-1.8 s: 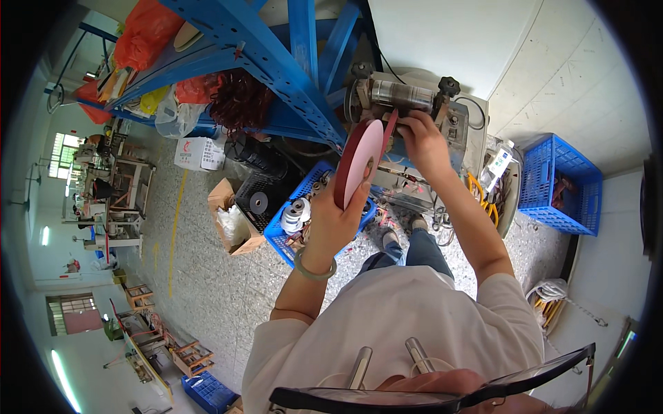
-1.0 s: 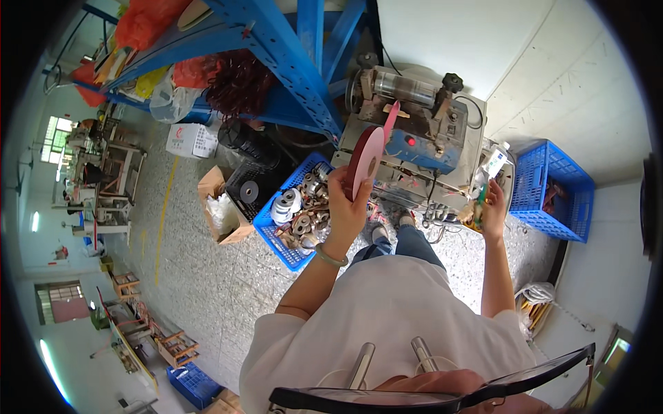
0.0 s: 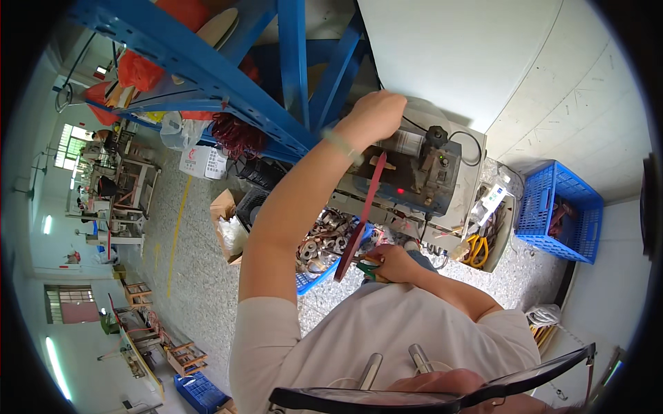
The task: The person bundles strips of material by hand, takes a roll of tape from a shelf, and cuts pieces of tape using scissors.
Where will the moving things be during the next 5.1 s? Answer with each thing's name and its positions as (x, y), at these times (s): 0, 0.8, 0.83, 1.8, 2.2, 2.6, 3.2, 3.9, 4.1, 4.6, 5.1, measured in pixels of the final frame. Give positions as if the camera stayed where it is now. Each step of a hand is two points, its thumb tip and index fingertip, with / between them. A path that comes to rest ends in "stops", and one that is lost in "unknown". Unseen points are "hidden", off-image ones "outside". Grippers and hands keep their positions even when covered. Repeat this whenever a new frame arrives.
roll of dark red tape: (349, 252) (351, 259) (351, 261) (357, 264) (362, 263) (367, 264) (345, 281) (338, 289) stops
green and yellow handled scissors: (365, 265) (362, 268) (363, 268) (370, 275) (379, 273) (384, 275) (358, 290) (348, 298) stops
bundle of thin dark red strips: hidden (410, 113) (409, 113) (393, 108) stops
left hand: (398, 113)/(398, 108) (391, 99)/(395, 96) (390, 100)/(393, 98) (304, 263)/(306, 259) (336, 265)/(344, 265) (346, 267)/(354, 267) (322, 280)/(329, 278) (316, 288)/(324, 286) stops
right hand: (371, 271)/(368, 257) (370, 273)/(365, 259) (370, 273)/(365, 260) (372, 282)/(370, 267) (375, 282)/(377, 268) (385, 285)/(390, 269) (355, 302)/(361, 288) (347, 313)/(353, 302) stops

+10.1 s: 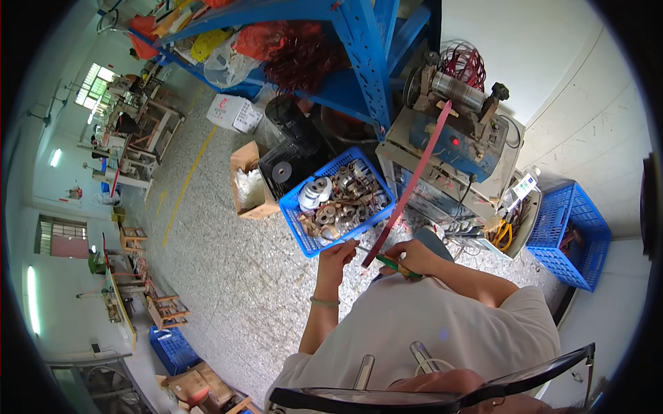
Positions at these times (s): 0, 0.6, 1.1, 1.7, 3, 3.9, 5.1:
roll of dark red tape: (374, 250) (376, 253) (371, 251) (369, 255) (364, 263) stops
green and yellow handled scissors: (384, 260) (387, 261) (381, 261) (379, 264) (374, 272) (375, 272) (371, 277)
left hand: (351, 241)/(357, 245) (353, 242)/(360, 246) (348, 242)/(354, 246) (347, 244)/(353, 249) (340, 255)/(348, 259) (341, 256)/(349, 260) (359, 269)/(356, 248)
right hand: (382, 272)/(391, 262) (384, 272)/(393, 262) (378, 271)/(386, 263) (376, 274)/(385, 267) (370, 284)/(382, 274) (371, 286)/(381, 274) (367, 289)/(376, 277)

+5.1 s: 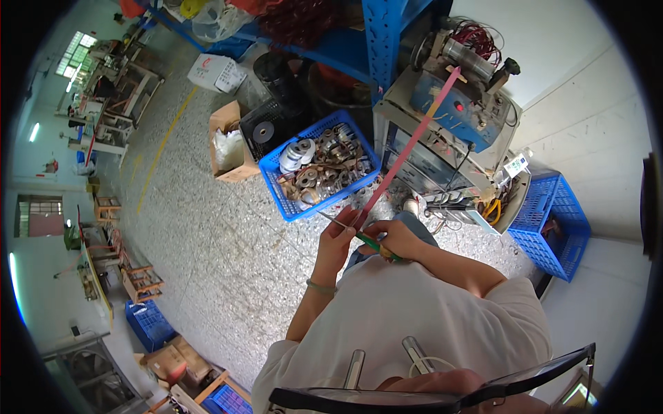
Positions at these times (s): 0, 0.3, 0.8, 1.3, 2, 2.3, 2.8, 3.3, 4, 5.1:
roll of dark red tape: (355, 225) (334, 219) (336, 223) (353, 200) (373, 171) (366, 176) (353, 184) (328, 164) (314, 161) hidden
green and yellow handled scissors: (366, 239) (435, 234) (466, 122) (383, 211) (394, 169) (388, 150) (373, 92) (365, 100) (348, 126) (383, 157)
left hand: (352, 230)/(348, 209) (323, 219)/(328, 201) (320, 215)/(335, 203) (328, 198)/(346, 192) (363, 143)/(355, 135) (345, 137)/(344, 129) (353, 139)/(337, 123) (320, 113)/(327, 115) (308, 112)/(316, 117) (336, 67)/(329, 49)
right hand: (362, 251)/(370, 240) (428, 244)/(426, 222) (457, 119)/(468, 140) (373, 219)/(382, 182) (373, 186)/(382, 165) (374, 164)/(377, 153) (354, 114)/(358, 101) (358, 123)/(359, 98) (340, 137)/(343, 133) (372, 162)/(386, 168)

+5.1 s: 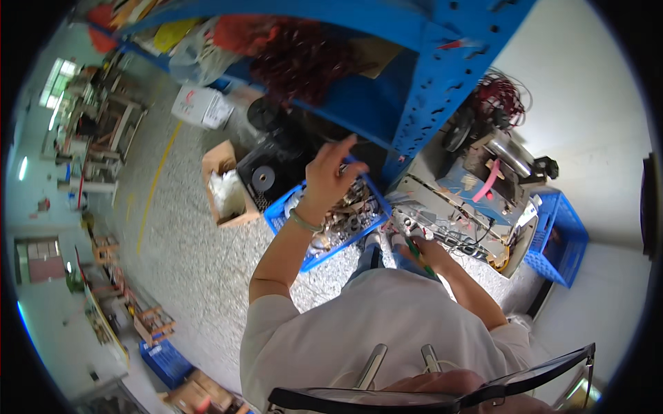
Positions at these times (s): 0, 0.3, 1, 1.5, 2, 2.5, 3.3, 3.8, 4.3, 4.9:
green and yellow handled scissors: (411, 245) (459, 289) (507, 227) stops
bundle of thin dark red strips: (498, 98) (498, 98) (498, 98) (498, 98) (498, 98) (489, 107) (584, 128) hidden hidden hidden
left hand: (369, 167)/(360, 144) (357, 75)/(358, 76) (345, 76)/(340, 78) (360, 163)/(358, 161) (393, 193)/(400, 196) (420, 194)/(433, 198) (509, 197)/(512, 195) unknown
right hand: (401, 251)/(410, 247) (449, 297)/(457, 289) (500, 232)/(515, 217) (528, 213)/(534, 206) (507, 134)/(498, 112) (495, 142)/(479, 116) (589, 134)/(585, 123) unknown

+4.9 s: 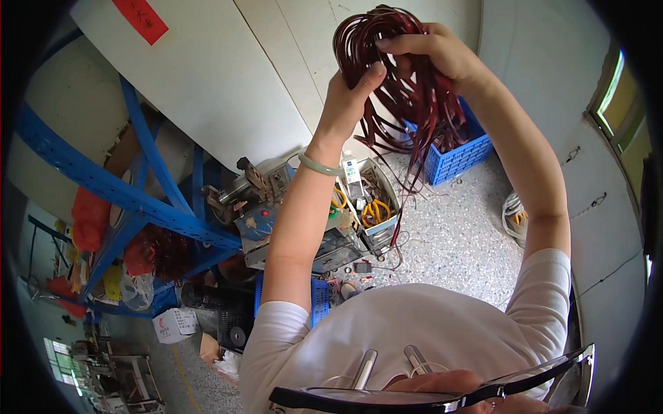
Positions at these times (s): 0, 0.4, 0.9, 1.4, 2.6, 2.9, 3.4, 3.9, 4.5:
bundle of thin dark red strips: (399, 72) (359, 90) (350, 97) (317, 94) (370, 188) (384, 194) (365, 207) (342, 209) (365, 231)
left hand: (381, 67)/(380, 62) (356, 97)/(358, 70) (386, 114)/(381, 91) (327, 85)/(328, 84) (374, 192)/(378, 192) (389, 195)/(395, 193) (367, 202)/(373, 210) (350, 204)/(359, 207) (370, 227)/(380, 224)
right hand: (385, 46)/(397, 55) (338, 73)/(336, 64) (331, 80)/(330, 70) (358, 222)/(351, 206) (439, 165)/(443, 168) (428, 148)/(423, 154) (409, 145)/(399, 151) (396, 227)/(389, 217) (378, 230)/(379, 226)

